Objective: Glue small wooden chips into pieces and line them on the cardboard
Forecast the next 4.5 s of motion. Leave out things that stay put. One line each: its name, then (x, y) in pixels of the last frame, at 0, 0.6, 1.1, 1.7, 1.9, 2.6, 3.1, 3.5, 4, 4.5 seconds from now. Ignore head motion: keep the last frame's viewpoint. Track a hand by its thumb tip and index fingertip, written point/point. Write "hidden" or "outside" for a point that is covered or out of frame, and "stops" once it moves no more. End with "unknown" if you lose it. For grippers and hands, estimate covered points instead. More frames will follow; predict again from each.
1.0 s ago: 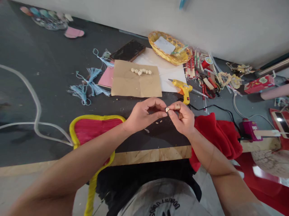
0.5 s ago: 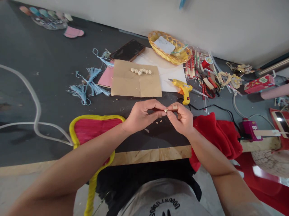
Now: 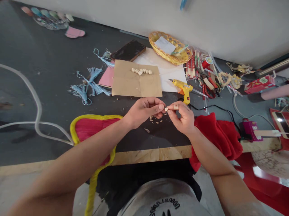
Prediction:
small wooden chip piece: (166, 109) (165, 110) (159, 99) (159, 101) (155, 97) (147, 90) (149, 92) stops
yellow hot glue gun: (183, 88) (183, 88) (184, 88) (202, 78) (209, 81) (179, 96) (176, 96) (182, 94) (178, 95) (176, 97)
left hand: (166, 107)/(165, 108) (168, 111)/(165, 113) (158, 100)/(158, 100) (159, 101)/(158, 103) (154, 97)/(155, 100) (147, 90)/(147, 95) (149, 91)/(150, 98) (149, 90)/(150, 95) (150, 91)/(151, 96) (150, 92)/(151, 97)
right hand: (169, 111)/(168, 111) (168, 113)/(166, 112) (185, 95)/(190, 90) (196, 92)/(199, 89) (195, 94)/(197, 88) (181, 111)/(169, 112) (179, 110)/(168, 115) (185, 108)/(172, 112) (181, 110)/(171, 115) (178, 110)/(172, 118)

